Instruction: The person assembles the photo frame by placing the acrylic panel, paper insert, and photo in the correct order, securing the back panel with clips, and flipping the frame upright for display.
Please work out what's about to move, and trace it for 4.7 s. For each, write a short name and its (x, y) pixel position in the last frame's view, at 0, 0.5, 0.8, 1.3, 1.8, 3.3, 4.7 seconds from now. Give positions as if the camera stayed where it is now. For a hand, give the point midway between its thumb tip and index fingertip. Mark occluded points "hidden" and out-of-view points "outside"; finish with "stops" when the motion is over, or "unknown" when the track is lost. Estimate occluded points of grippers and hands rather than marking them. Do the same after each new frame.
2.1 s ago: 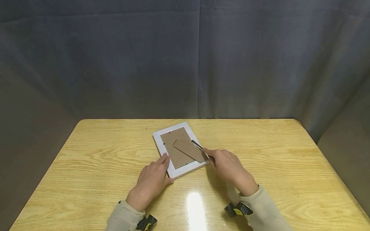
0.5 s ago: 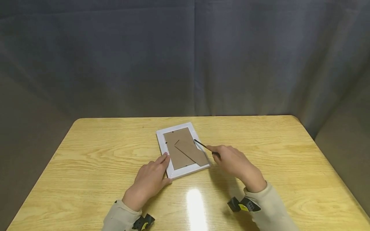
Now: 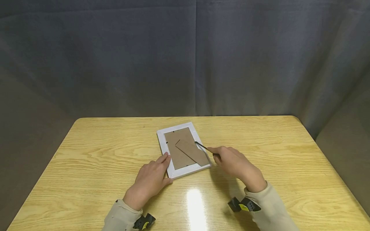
black and yellow screwdriver: (213, 153) (213, 154) (212, 154) (211, 154) (210, 155) (207, 155) (207, 167)
right hand: (209, 150) (209, 150) (209, 150) (208, 151) (208, 152) (205, 152) (203, 165)

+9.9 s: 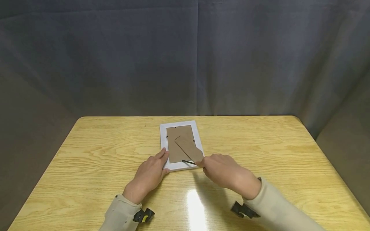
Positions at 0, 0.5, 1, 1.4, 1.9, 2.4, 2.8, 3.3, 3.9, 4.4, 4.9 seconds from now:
black and yellow screwdriver: (204, 166) (204, 166) (206, 161) (208, 153) (215, 148) (222, 146) (230, 145) (239, 146) (247, 149) (249, 152) (250, 152)
right hand: (201, 163) (202, 163) (203, 158) (205, 151) (212, 145) (219, 143) (225, 141) (234, 142) (242, 144) (244, 145) (243, 146)

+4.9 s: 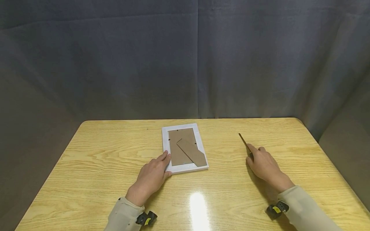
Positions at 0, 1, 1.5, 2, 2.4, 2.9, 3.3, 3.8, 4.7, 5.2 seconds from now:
white photo frame: (184, 147) (184, 147) (184, 147) (184, 147) (184, 147) (184, 147) (184, 147) (184, 147) (186, 142) (188, 140)
left hand: (173, 161) (173, 161) (173, 161) (173, 161) (173, 161) (174, 159) (169, 155) (170, 159) (173, 153) (178, 148)
right hand: (245, 148) (229, 141) (216, 142) (205, 142) (202, 144) (200, 149) (201, 156) (200, 158) (203, 151) (205, 149)

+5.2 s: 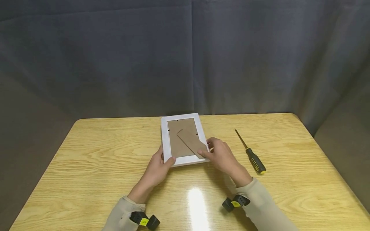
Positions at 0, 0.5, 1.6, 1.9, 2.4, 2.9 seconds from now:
white photo frame: (184, 138) (180, 140) (180, 131) (185, 127) (196, 130) hidden
left hand: (174, 146) (169, 145) (173, 140) (177, 141) (191, 148) unknown
right hand: (201, 146) (199, 149) (182, 144) (191, 134) (193, 129) unknown

